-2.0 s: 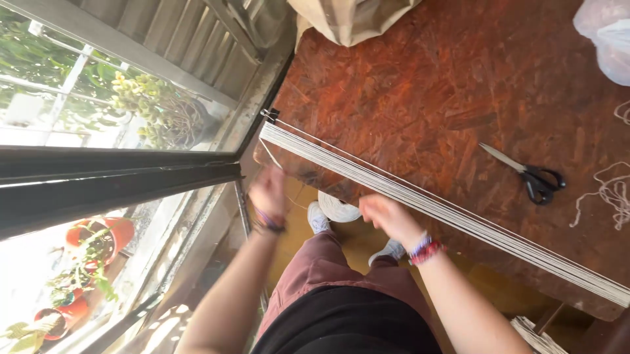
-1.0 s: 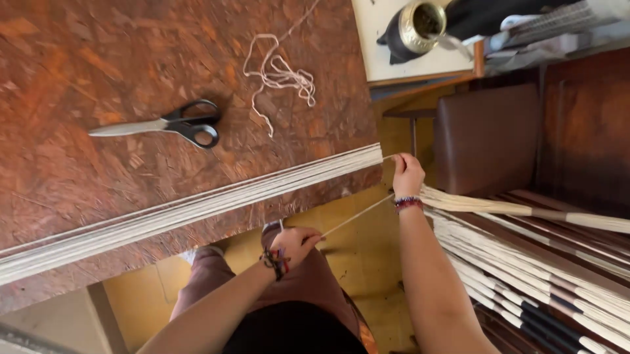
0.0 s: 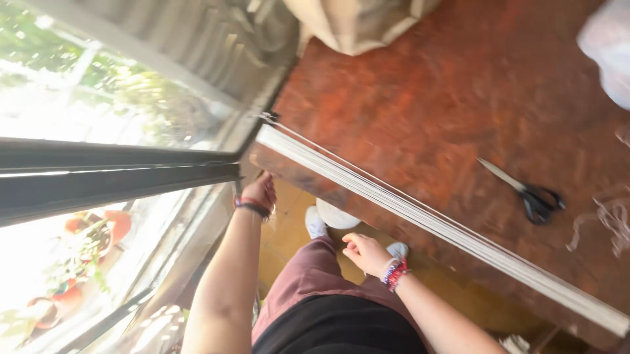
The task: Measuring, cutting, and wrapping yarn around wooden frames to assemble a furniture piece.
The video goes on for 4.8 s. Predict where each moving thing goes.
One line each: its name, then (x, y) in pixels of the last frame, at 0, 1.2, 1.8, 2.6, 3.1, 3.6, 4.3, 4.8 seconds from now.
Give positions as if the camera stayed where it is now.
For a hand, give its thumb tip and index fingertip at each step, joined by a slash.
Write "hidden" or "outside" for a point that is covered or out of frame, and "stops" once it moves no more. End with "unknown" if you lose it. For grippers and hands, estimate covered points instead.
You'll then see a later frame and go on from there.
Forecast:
long white yarn bundle: (423, 218) (432, 231) (404, 227) (413, 218) (435, 229) (448, 239) (393, 222) (435, 227)
left hand: (270, 171)/(271, 178) (498, 310)/(494, 315) (486, 301)/(460, 291) (238, 149)/(247, 150) (387, 254)/(380, 256) (499, 327)/(498, 329) (469, 300)/(458, 296) (312, 195)/(313, 205)
right hand: (345, 250)/(344, 239) (601, 331)/(596, 332) (447, 294)/(447, 293) (342, 244)/(337, 236) (361, 213)/(346, 208) (591, 328)/(587, 325) (426, 298)/(422, 291) (376, 267)/(375, 255)

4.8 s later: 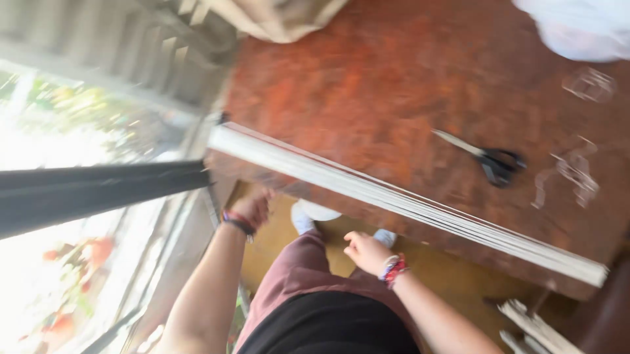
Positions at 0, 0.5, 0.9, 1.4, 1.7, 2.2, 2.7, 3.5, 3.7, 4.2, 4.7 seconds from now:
long white yarn bundle: (399, 201) (377, 197) (377, 203) (393, 204) (413, 211) (367, 202) (395, 204) (385, 202) (386, 198) (415, 213) (372, 205)
left hand: (273, 187)/(276, 196) (203, 139)/(209, 138) (326, 238)/(328, 237) (458, 276)/(456, 275) (494, 300)/(489, 299) (435, 272)/(427, 260) (259, 186)/(259, 194) (363, 231)/(357, 247) (407, 257)/(404, 257) (494, 295)/(490, 295) (446, 261)/(436, 260)
right hand: (346, 248)/(345, 237) (308, 228)/(306, 219) (286, 203)/(278, 197) (544, 269)/(544, 272) (596, 278)/(595, 281) (417, 270)/(417, 269) (345, 244)/(345, 233) (325, 202)/(313, 200) (430, 217)/(429, 216) (596, 290)/(595, 292) (397, 264)/(399, 268)

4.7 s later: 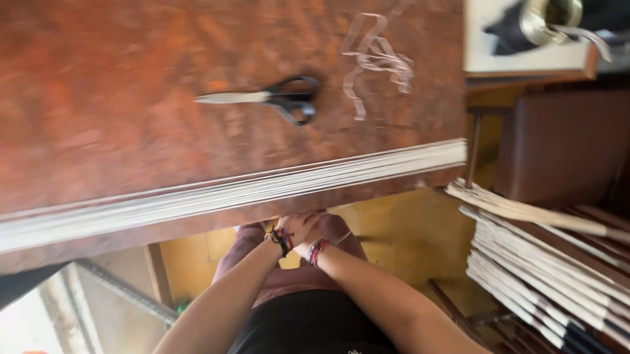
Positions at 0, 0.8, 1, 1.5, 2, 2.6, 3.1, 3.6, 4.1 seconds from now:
long white yarn bundle: (236, 192) (210, 199) (190, 207) (200, 207) (260, 185) (232, 194) (224, 195) (167, 224) (206, 207)
left hand: (325, 213)/(323, 212) outside (5, 250)/(17, 248) (264, 237)/(265, 236) (363, 221)/(363, 222) (301, 226)/(303, 225) (64, 250)/(66, 272) (33, 265)/(34, 258) (264, 237)/(268, 234)
right hand: (300, 229)/(304, 231) (166, 270)/(163, 257) (134, 263)/(134, 252) (207, 235)/(206, 234) (473, 149)/(475, 153) (286, 239)/(285, 234) (225, 246)/(224, 233) (125, 250)/(124, 254) (256, 221)/(257, 219)

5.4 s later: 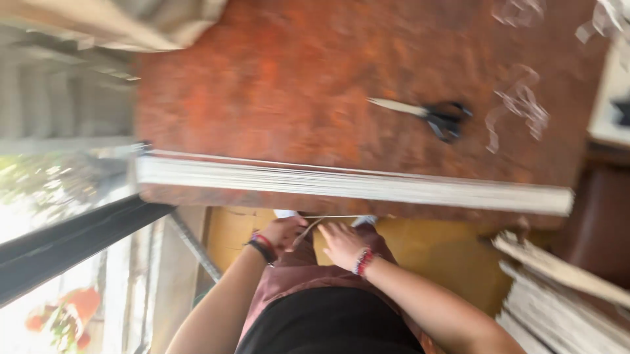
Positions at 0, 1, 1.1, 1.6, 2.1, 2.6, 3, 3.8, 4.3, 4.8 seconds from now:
long white yarn bundle: (349, 184) (352, 192) (349, 189) (376, 187) (343, 189) (362, 183) (331, 188) (386, 192) (368, 191) (342, 190)
left hand: (303, 219)/(308, 222) (348, 243)/(349, 248) (364, 244)/(362, 241) (449, 250)/(451, 247) (432, 230)/(413, 232) (233, 216)/(233, 213) (125, 181)/(131, 167) (447, 245)/(449, 242) (455, 248)/(452, 236) (407, 216)/(401, 217)
right hand: (324, 251)/(317, 226) (286, 224)/(273, 219) (339, 219)/(330, 216) (571, 202)/(572, 205) (392, 225)/(402, 214) (325, 247)/(324, 231) (279, 226)/(277, 218) (541, 214)/(542, 210) (533, 208)/(533, 207) (397, 244)/(402, 235)

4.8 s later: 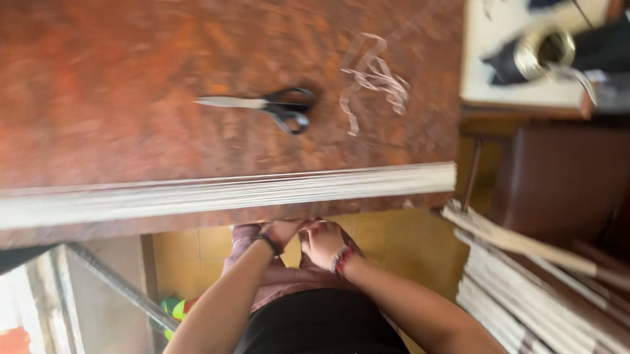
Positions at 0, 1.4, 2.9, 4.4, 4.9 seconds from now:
black-handled scissors: (268, 104) outside outside outside outside
long white yarn bundle: (231, 195) (107, 210) (27, 227) (64, 210) (54, 214)
left hand: (301, 213)/(302, 213) outside outside outside outside
right hand: (303, 242)/(311, 230) outside (30, 142)/(18, 128) outside outside

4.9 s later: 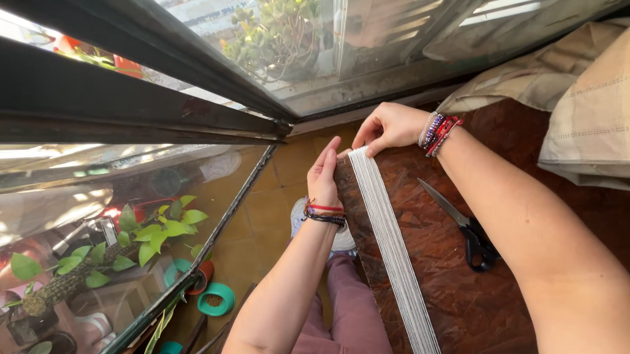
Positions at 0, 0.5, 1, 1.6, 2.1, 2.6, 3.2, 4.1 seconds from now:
long white yarn bundle: (393, 248) (390, 247) (394, 249) (384, 253) (384, 256) (383, 252) (382, 253) (371, 261)
left hand: (333, 151)/(336, 137) (335, 155)/(331, 144) (335, 149)/(349, 155) (331, 142)/(341, 160) (329, 144)/(349, 165) (328, 140)/(350, 163) (330, 142)/(350, 166) (317, 153)/(336, 163)
right hand: (367, 157)/(356, 147) (366, 159)/(345, 155) (364, 159)/(347, 153) (352, 168)/(339, 161) (349, 168)/(338, 161) (353, 168)/(336, 164) (359, 169)/(338, 167) (328, 176)/(319, 174)

